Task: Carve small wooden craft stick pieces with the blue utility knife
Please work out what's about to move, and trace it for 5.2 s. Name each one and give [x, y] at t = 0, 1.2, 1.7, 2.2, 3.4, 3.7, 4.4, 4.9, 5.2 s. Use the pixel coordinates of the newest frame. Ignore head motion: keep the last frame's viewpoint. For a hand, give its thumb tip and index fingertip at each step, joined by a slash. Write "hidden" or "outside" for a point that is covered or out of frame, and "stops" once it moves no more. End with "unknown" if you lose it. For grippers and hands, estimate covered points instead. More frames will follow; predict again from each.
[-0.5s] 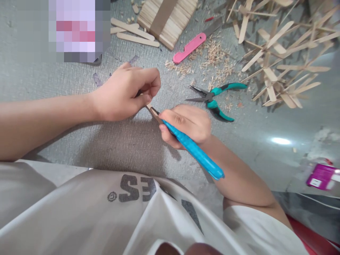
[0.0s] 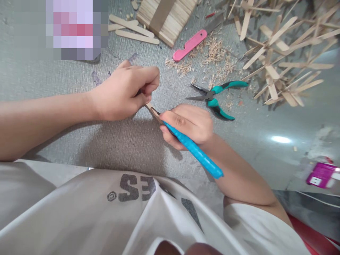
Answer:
blue utility knife: [190, 145] [194, 145] [193, 183] [192, 232] [187, 146] [175, 149] [184, 146] [185, 145] [190, 143]
left hand: [144, 97]/[139, 95] [143, 95]/[140, 98] [148, 95]/[148, 94] [151, 93]/[149, 93] [145, 97]/[153, 94] [144, 97]/[152, 94] [147, 97]/[151, 97] [147, 95]/[149, 100] [147, 95]/[148, 100]

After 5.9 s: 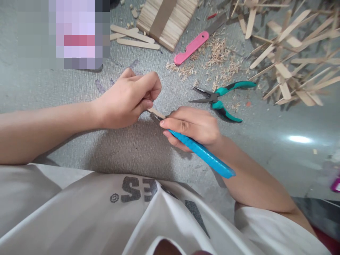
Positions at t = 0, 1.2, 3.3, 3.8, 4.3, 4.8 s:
blue utility knife: [197, 148] [189, 150] [201, 148] [201, 151] [192, 149] [192, 148]
right hand: [162, 133]/[155, 128] [159, 134]/[155, 133] [165, 134]/[158, 129] [166, 137]/[163, 129] [160, 136]/[157, 128] [160, 134]/[155, 128]

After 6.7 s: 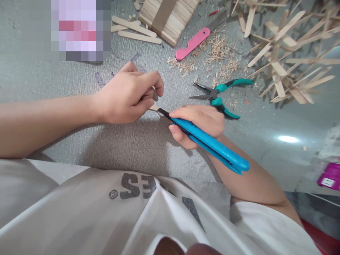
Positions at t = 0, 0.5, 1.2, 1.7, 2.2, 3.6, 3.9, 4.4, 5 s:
wooden craft stick: [155, 108] [158, 104] [157, 107] [157, 106] [154, 107] [152, 107] [151, 109] [149, 113] [152, 111]
left hand: [148, 101]/[155, 99] [146, 103]/[161, 98] [148, 110]/[159, 102] [150, 108]/[160, 102] [144, 112]/[160, 104] [157, 129]/[153, 92] [146, 103]/[151, 100] [138, 102]/[149, 101] [156, 127]/[156, 101]

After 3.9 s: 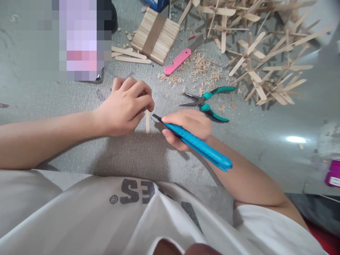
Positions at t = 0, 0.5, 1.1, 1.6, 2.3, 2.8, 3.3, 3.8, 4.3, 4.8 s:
blue utility knife: [194, 142] [196, 142] [193, 143] [194, 142] [195, 139] [194, 140] [195, 139] [197, 135] [200, 133] [201, 130]
left hand: [142, 113]/[147, 110] [135, 112]/[145, 110] [152, 134]/[151, 110] [152, 134]/[153, 109] [152, 137]/[156, 107] [153, 135]/[156, 108] [153, 136]/[158, 106] stops

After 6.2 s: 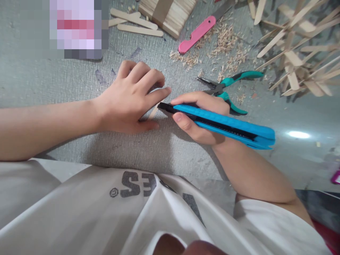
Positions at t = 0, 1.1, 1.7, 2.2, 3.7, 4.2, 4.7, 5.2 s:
blue utility knife: [217, 123] [219, 125] [230, 125] [234, 123] [231, 131] [230, 131] [229, 131] [233, 128]
wooden craft stick: [155, 109] [157, 110] [162, 110] [163, 109] [162, 106] stops
left hand: [154, 124]/[167, 92] [157, 127]/[168, 91] [160, 120]/[158, 93] [160, 108]/[148, 100] [158, 103]/[149, 103] [158, 102]/[147, 103] [159, 102]/[146, 104] [161, 106]/[148, 103]
right hand: [171, 118]/[167, 107] [172, 116]/[167, 109] [180, 111]/[173, 106] [185, 107]/[178, 101] [181, 115]/[175, 108] [181, 114]/[175, 108] [182, 113]/[176, 109] [178, 112]/[173, 108]

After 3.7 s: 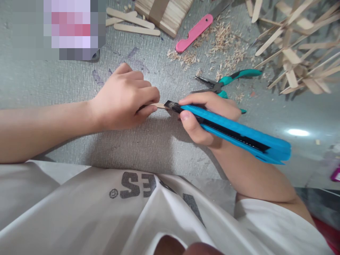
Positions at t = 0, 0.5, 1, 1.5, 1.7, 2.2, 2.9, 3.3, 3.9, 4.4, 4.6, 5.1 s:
left hand: [156, 103]/[147, 103] [156, 102]/[145, 103] [157, 101]/[144, 104] [159, 105]/[147, 103] [159, 105]/[146, 103] [157, 104]/[148, 101] [159, 106]/[149, 102] [158, 107]/[149, 102] [161, 110]/[149, 102] stops

